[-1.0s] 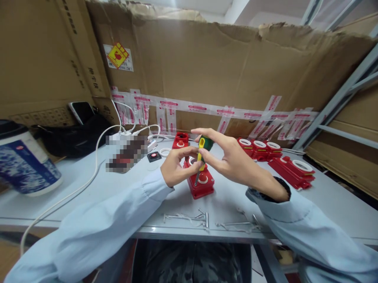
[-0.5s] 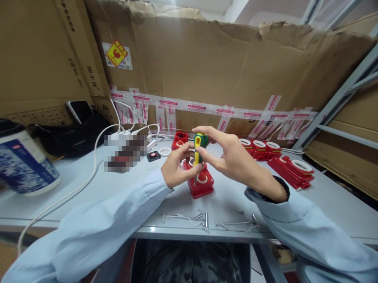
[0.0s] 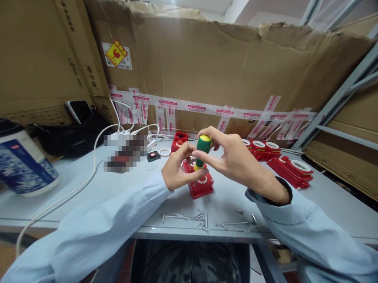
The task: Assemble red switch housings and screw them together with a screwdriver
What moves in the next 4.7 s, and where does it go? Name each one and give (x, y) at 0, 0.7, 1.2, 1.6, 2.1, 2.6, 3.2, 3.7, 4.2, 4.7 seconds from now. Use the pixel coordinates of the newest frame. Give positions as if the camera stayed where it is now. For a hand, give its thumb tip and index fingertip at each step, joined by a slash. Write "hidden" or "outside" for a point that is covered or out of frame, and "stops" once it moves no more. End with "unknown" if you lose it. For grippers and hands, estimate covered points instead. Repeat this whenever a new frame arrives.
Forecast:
green and yellow screwdriver: (201, 155) (199, 156) (200, 156) (201, 156) (199, 155) (199, 157) (197, 158) (233, 142) (254, 206) (258, 177)
red switch housing with white ring: (200, 180) (200, 180) (200, 180) (200, 180) (200, 180) (201, 180) (200, 181) (196, 173) (195, 174) (190, 174)
small silver screw: (239, 211) (239, 211) (239, 211) (239, 211) (239, 211) (239, 211) (239, 211) (239, 211) (240, 212) (228, 193)
left hand: (205, 169)/(197, 156) (200, 167)/(198, 152) (202, 168)/(199, 166) (204, 169)/(196, 167) (205, 168)/(198, 164) (202, 194)/(206, 161) (200, 192)/(206, 170) (183, 183)/(201, 162) (197, 178)/(202, 156) (187, 180)/(196, 157)
right hand: (196, 152)/(196, 143) (197, 154)/(190, 140) (197, 154)/(189, 140) (196, 153)/(192, 141) (189, 141)/(201, 140) (195, 154)/(193, 147) (187, 150)/(194, 145) (230, 129)/(232, 122) (246, 210)/(243, 208) (248, 179)/(248, 183)

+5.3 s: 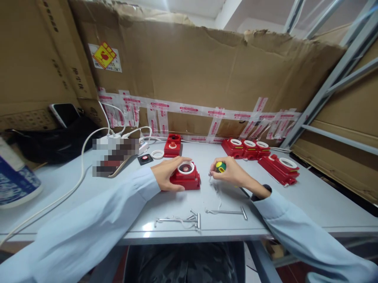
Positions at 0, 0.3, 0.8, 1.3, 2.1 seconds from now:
green and yellow screwdriver: (220, 168) (213, 174) (216, 174) (217, 172) (218, 171)
small silver screw: (210, 175) (203, 182) (205, 182) (206, 177) hidden
left hand: (183, 187)/(191, 160) (183, 186)/(191, 163) (183, 181)/(188, 156) (184, 180)/(188, 156) (186, 179)/(190, 155)
right hand: (213, 173)/(212, 173) (208, 181)/(207, 181) (208, 179)/(207, 180) (209, 177)/(207, 177) (204, 173)/(204, 168)

